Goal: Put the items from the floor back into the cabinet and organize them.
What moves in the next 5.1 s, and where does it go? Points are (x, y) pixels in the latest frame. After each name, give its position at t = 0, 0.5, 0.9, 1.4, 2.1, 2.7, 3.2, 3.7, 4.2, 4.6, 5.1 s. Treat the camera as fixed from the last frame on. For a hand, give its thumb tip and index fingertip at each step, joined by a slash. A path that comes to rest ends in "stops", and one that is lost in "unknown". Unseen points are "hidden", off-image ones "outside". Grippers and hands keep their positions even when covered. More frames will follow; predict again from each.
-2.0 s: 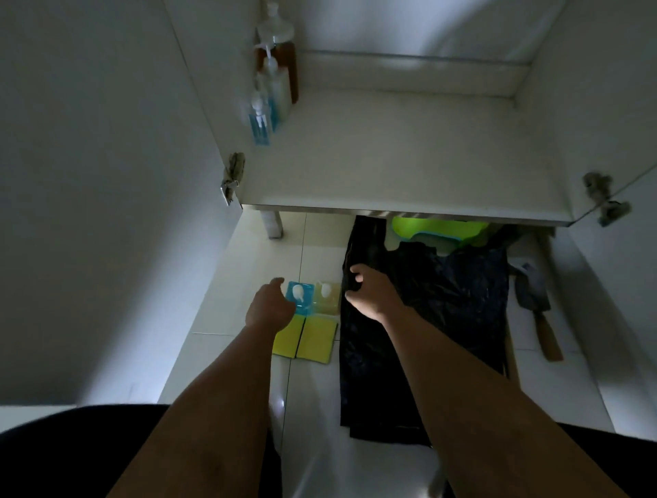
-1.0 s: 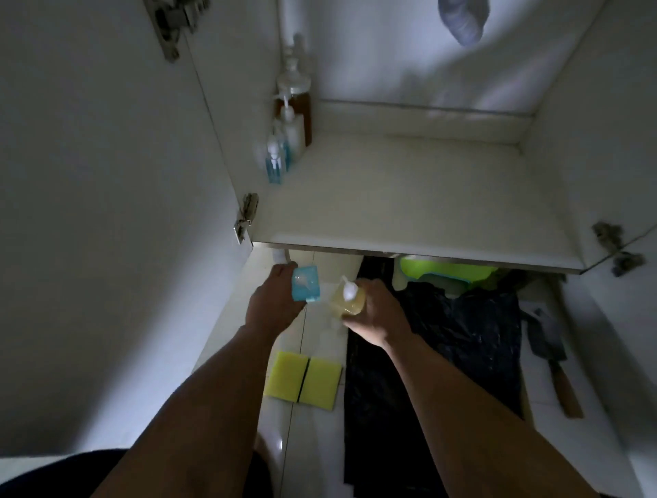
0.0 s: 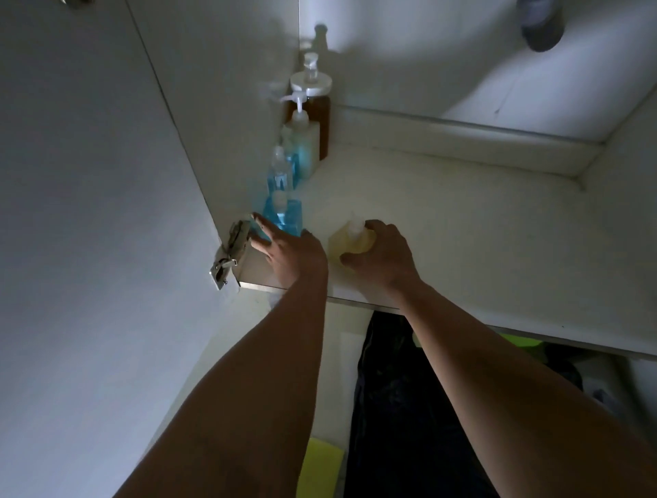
blue square pump bottle: (283, 217) (283, 202) (283, 195) stops
yellow square pump bottle: (351, 241) (334, 238) (281, 230) (270, 227) stops
yellow and green sponge: (275, 470) (275, 470) (275, 470) (275, 470) (275, 470) (279, 463) (310, 437) (342, 293) (345, 209) (336, 199) (324, 187)
yellow and green sponge: (320, 469) (320, 469) (320, 469) (320, 469) (320, 469) (307, 472) (356, 458) (410, 308) (377, 219) (354, 185) (365, 189)
left hand: (303, 236)/(256, 215) (296, 225)/(266, 202) (274, 268)/(262, 248) (279, 259)/(262, 238) (284, 445)/(279, 402) (261, 496)/(278, 420) (296, 488)/(306, 393) (330, 329)/(329, 262) (326, 225)/(330, 223) unknown
right hand: (342, 257)/(362, 224) (326, 259)/(341, 221) (275, 251)/(295, 212) (270, 239)/(297, 206) (331, 420)/(328, 407) outside/(330, 453) outside/(376, 428) (421, 354)/(437, 284) (387, 238)/(387, 215) (367, 199)/(364, 176) (505, 273)/(506, 243)

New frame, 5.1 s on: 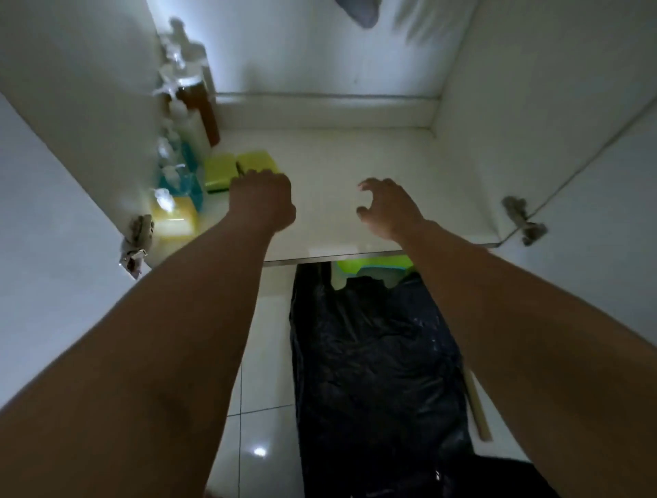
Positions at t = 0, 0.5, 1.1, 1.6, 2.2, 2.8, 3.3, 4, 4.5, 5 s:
small hoe with wooden handle: (472, 395) (472, 395) (472, 395) (472, 395) (464, 352) (481, 359) (510, 314) (448, 206) (451, 173) (442, 159)
trowel with wooden handle: (485, 324) (485, 324) (485, 324) (490, 328) (490, 329) (514, 347) (558, 294) (467, 207) (446, 166) (436, 147)
left hand: (282, 203)/(274, 192) (400, 279)/(385, 249) (489, 365)/(477, 354) (462, 363)/(455, 355) (472, 359)/(457, 357) (485, 369)/(470, 374) (489, 300)/(476, 317) (433, 212)/(420, 214) (430, 176)/(425, 173) (426, 157)/(417, 151)
right hand: (361, 208)/(360, 187) (526, 309)/(525, 301) (515, 330)/(513, 319) (496, 355)/(502, 346) (493, 353)/(496, 361) (521, 381)/(520, 379) (565, 343)/(584, 340) (476, 231)/(481, 230) (456, 183)/(454, 181) (446, 160)/(448, 162)

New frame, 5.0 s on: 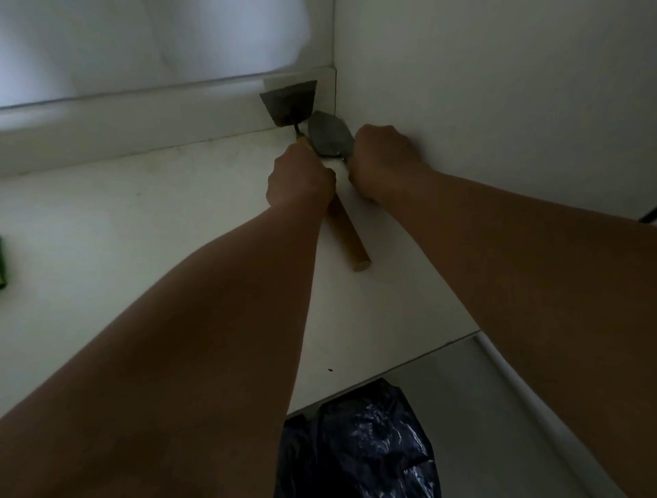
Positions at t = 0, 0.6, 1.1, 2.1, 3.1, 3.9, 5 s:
trowel with wooden handle: (339, 146) (346, 172) stops
black plastic bag: (359, 447) (359, 447) (359, 447) outside outside outside outside
left hand: (326, 168)/(309, 159) (312, 225)/(306, 216) outside outside outside outside outside
right hand: (362, 166)/(365, 169) (393, 244)/(408, 207) outside outside outside outside outside

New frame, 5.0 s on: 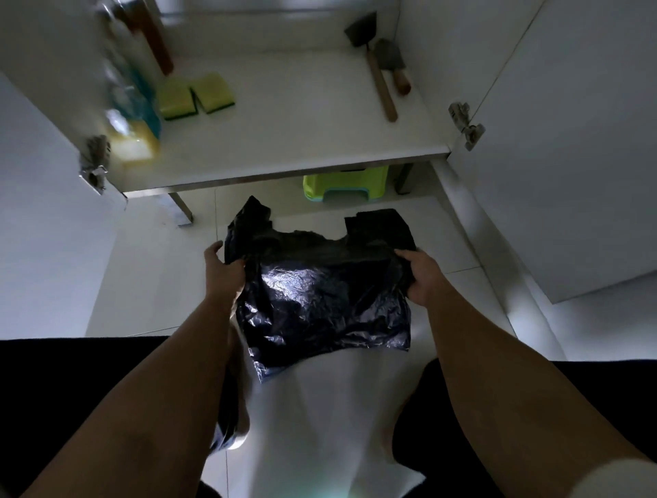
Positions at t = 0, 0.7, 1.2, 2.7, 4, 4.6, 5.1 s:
black plastic bag: (321, 287) (288, 275) (326, 259) (323, 282) (342, 276) (367, 264) (342, 262)
left hand: (245, 263)/(224, 243) (205, 197)/(219, 184) (224, 209)/(227, 206) (289, 282)/(276, 272) (289, 246)/(293, 218) (301, 202)/(307, 203) (287, 262)/(289, 278)
right hand: (392, 254)/(392, 248) (371, 266)/(366, 249) (389, 243)/(399, 237) (347, 272)/(370, 265) (363, 257)/(364, 239) (400, 244)/(412, 240) (339, 322)/(349, 314)

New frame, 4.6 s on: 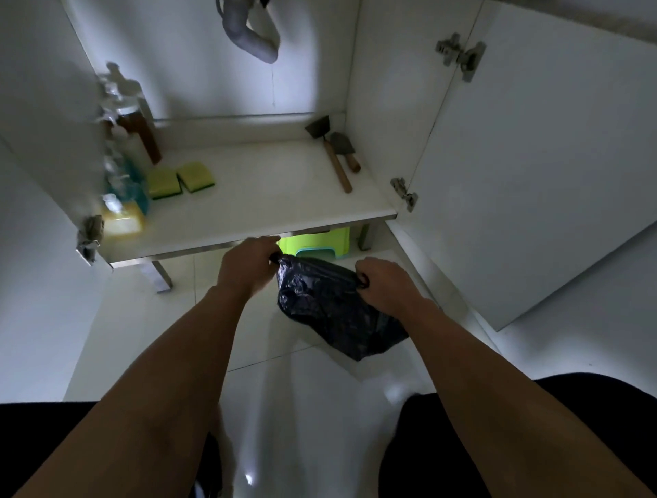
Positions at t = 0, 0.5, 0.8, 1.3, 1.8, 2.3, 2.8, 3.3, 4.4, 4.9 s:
black plastic bag: (334, 305) (315, 309) (302, 338) (298, 337) (296, 310) (306, 330) (311, 339) (299, 327) (280, 189) (269, 173)
left hand: (275, 259)/(280, 260) (265, 315)/(266, 331) (282, 357)/(280, 356) (264, 309)/(292, 313) (243, 295)/(284, 292) (283, 314)/(279, 324) (289, 330)/(283, 333) (263, 303)/(269, 314) (236, 158)/(234, 191) (251, 180)/(239, 169)
right hand: (361, 288)/(369, 284) (316, 368)/(325, 360) (308, 350)/(317, 357) (314, 321)/(321, 329) (315, 313)/(319, 317) (313, 317)/(315, 313) (332, 330)/(348, 325) (327, 315)/(330, 321) (294, 189)/(304, 184) (287, 164)/(302, 146)

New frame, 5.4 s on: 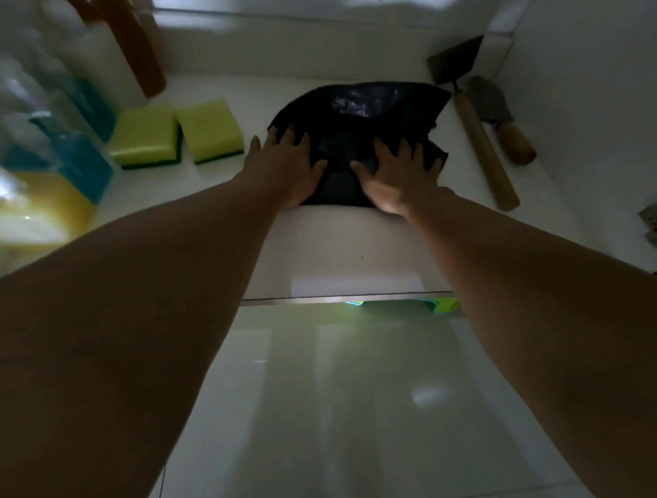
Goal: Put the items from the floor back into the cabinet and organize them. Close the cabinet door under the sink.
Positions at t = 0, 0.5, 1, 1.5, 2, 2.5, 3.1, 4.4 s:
left hand: (322, 161)/(302, 130) (158, 222)/(105, 130) unknown
right hand: (355, 163)/(380, 137) (312, 158)/(374, 138) unknown

